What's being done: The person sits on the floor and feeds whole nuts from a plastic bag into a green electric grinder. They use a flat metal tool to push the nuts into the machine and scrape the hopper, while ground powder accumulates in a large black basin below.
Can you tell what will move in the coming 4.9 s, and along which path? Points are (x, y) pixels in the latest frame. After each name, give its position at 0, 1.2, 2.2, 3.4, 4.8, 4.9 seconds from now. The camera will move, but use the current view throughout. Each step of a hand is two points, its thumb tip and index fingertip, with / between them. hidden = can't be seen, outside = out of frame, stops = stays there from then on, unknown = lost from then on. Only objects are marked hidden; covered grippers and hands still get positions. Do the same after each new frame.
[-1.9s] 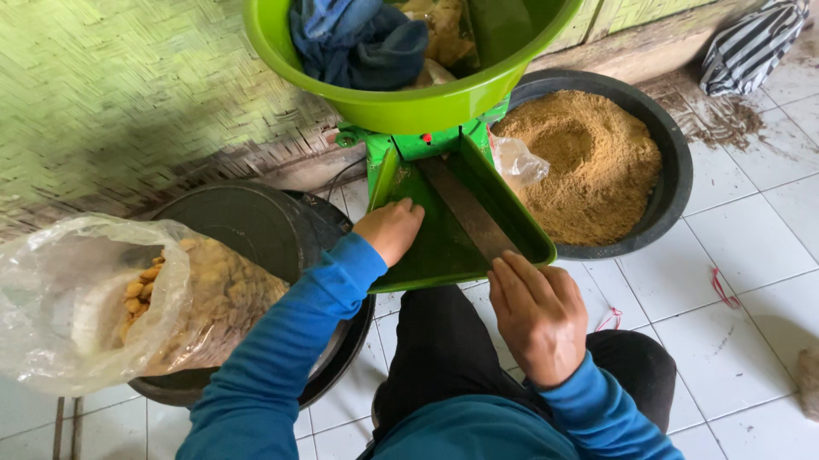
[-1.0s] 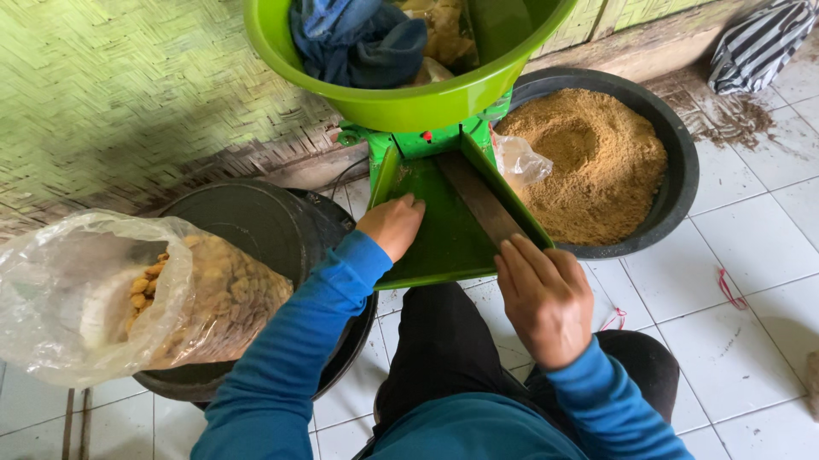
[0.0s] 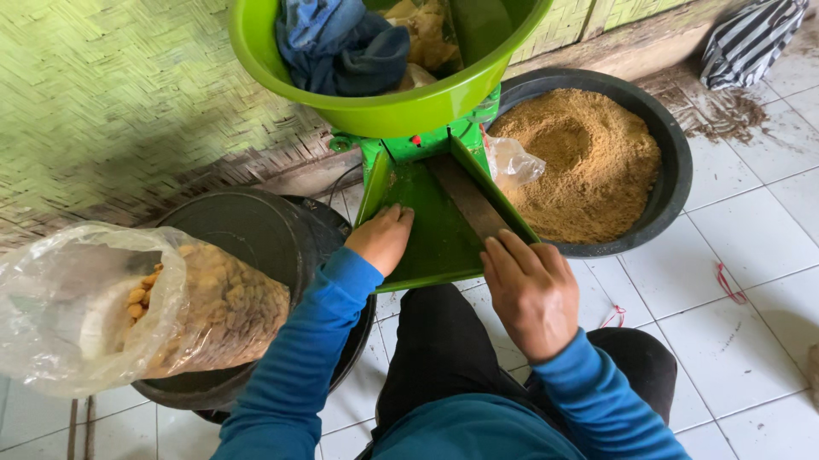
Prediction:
flat brown metal blade: (471, 204) (455, 213) (526, 262) (451, 212) (461, 229) (453, 216)
left hand: (398, 229)/(406, 210) (398, 228)/(406, 213) (416, 195)/(426, 184) (402, 214)/(405, 212) stops
right hand: (486, 256)/(491, 239) (468, 265)/(471, 246) (565, 319)/(572, 304) (467, 264)/(470, 246) (487, 281)/(493, 262) (474, 268)/(478, 249)

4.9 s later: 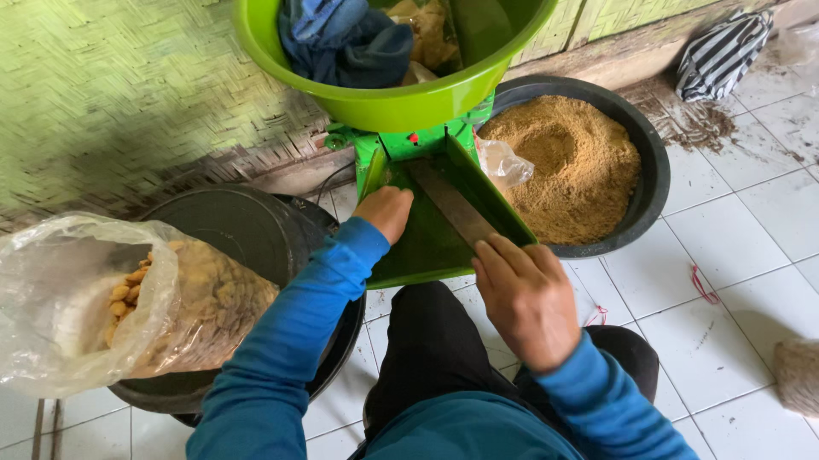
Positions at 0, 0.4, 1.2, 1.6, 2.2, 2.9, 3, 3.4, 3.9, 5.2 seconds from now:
flat brown metal blade: (454, 210) (440, 205) (504, 235) (512, 244) (465, 201) (446, 210) (455, 220) (415, 216) (438, 212) (494, 249)
left hand: (400, 207)/(401, 209) (396, 213)/(397, 217) (417, 197)/(413, 196) (413, 176)/(412, 167) (411, 238)/(407, 213) (373, 216)/(370, 189) (370, 213)/(363, 184) (371, 212)/(358, 183) (384, 221)/(374, 187) (391, 229)/(392, 201)
right hand: (475, 261)/(479, 241) (459, 255)/(462, 237) (535, 296)/(538, 278) (548, 311)/(551, 288) (481, 249)/(483, 232) (473, 275)/(477, 259) (482, 284)/(484, 267) (427, 279)/(428, 255) (453, 267)/(458, 249) (553, 311)/(552, 294)

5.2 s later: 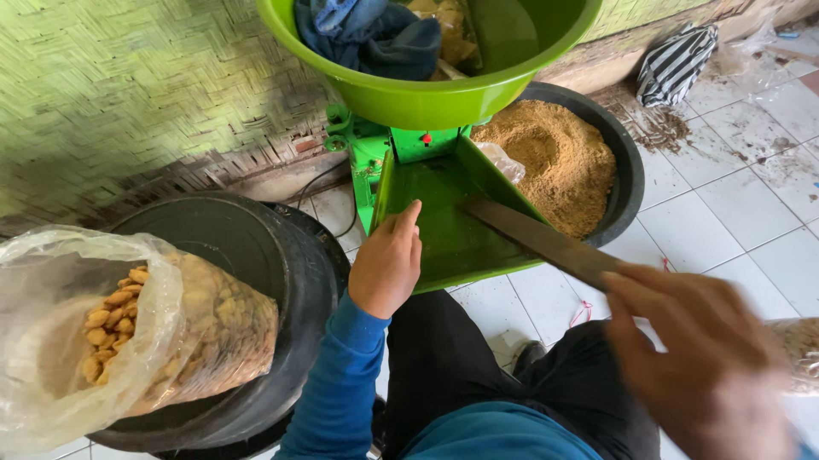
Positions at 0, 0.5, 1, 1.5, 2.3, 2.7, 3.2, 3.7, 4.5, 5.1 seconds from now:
flat brown metal blade: (550, 245) (587, 254) (483, 198) (469, 202) (546, 220) hidden hidden hidden (567, 256) (594, 268)
handful of tan nuts: hidden hidden hidden hidden hidden hidden hidden hidden (53, 293) (445, 179)
left hand: (416, 231)/(417, 200) (425, 237)/(424, 211) (424, 238)/(424, 212) (424, 239)/(425, 212) (369, 194)/(344, 153) (126, 311)/(133, 301) (153, 292)/(167, 253) (161, 291)/(160, 276) (41, 240)/(58, 238) (438, 199)/(429, 181)
right hand: (620, 305)/(621, 288) (658, 311)/(659, 290) (511, 251)/(508, 235) (501, 261)/(495, 242) (635, 265)/(640, 254) unknown

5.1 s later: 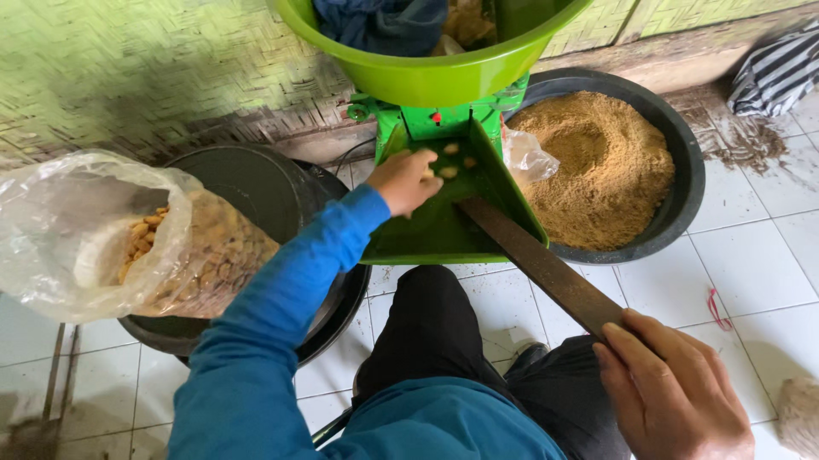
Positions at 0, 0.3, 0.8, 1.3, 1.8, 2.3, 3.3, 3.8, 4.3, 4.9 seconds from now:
flat brown metal blade: (548, 271) (516, 221) (493, 189) (493, 196) (464, 180) (468, 179) (476, 192) (463, 184) (526, 233) (579, 221)
handful of tan nuts: (447, 162) (425, 151) (425, 151) (431, 144) hidden hidden hidden hidden hidden (420, 198)
left hand: (440, 181)/(436, 162) (427, 223)/(430, 195) (426, 221)/(424, 196) (431, 170)/(440, 153) (424, 172)/(424, 168) (417, 180)/(420, 175) (395, 222)/(405, 210) (398, 217)/(402, 210) (402, 223)/(403, 212) (401, 211)/(407, 200)
right hand: (599, 341)/(614, 322) (551, 297)/(553, 266) (524, 251)/(524, 225) (512, 268)/(513, 232) (480, 244)/(480, 215) (485, 232)/(481, 214) (496, 251)/(493, 228) (479, 238)/(477, 218) (607, 313)/(607, 282) (696, 332)/(692, 305)

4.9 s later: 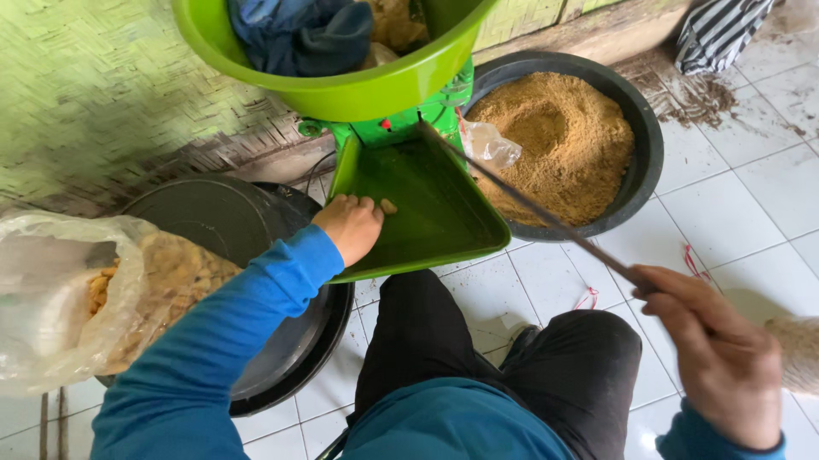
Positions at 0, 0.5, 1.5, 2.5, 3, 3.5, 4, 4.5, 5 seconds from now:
flat brown metal blade: (537, 211) (635, 231) (524, 198) (548, 186) (529, 163) (473, 143) (579, 158) (520, 193) (568, 169)
left hand: (366, 223)/(372, 211) (374, 223)/(366, 221) (368, 301)/(367, 255) (385, 297)/(365, 251) (319, 307)/(321, 290) unknown
right hand: (663, 306)/(655, 280) (657, 327)/(636, 304) (552, 207)/(551, 206) (573, 209)/(577, 210) (558, 171)/(555, 177) (472, 134)/(469, 138) (610, 162)/(611, 170) (538, 198)/(539, 195) (578, 183)/(584, 183)

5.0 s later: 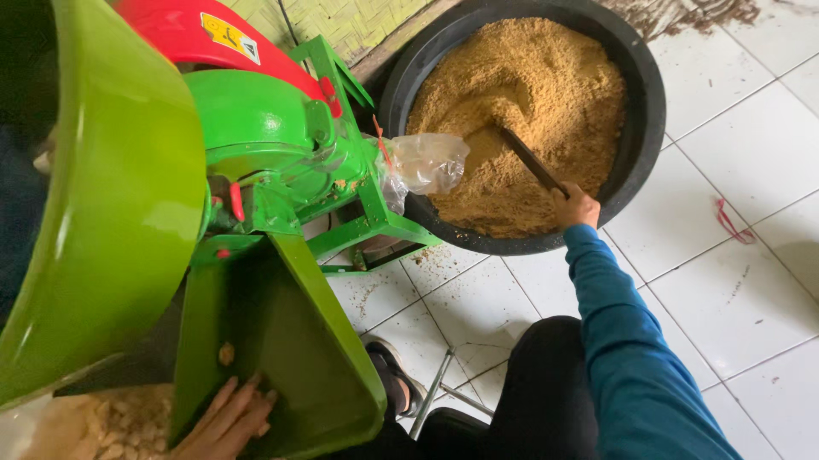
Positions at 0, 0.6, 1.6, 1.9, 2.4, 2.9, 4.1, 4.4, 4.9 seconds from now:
flat brown metal blade: (534, 164) (559, 195) (200, 427) (194, 415) (196, 446) (187, 437) outside outside outside
left hand: (259, 433)/(265, 393) (276, 424)/(267, 391) (271, 371)/(277, 356) (279, 369)/(276, 344) (278, 370)/(273, 346) (272, 373)/(268, 354) (298, 344)/(294, 324) (223, 358)/(211, 331) (251, 368)/(245, 338)
right hand: (548, 180)/(558, 176) (582, 238)/(585, 233) outside/(255, 441) (257, 458)/(267, 435) outside/(251, 459) outside/(260, 448) outside outside outside

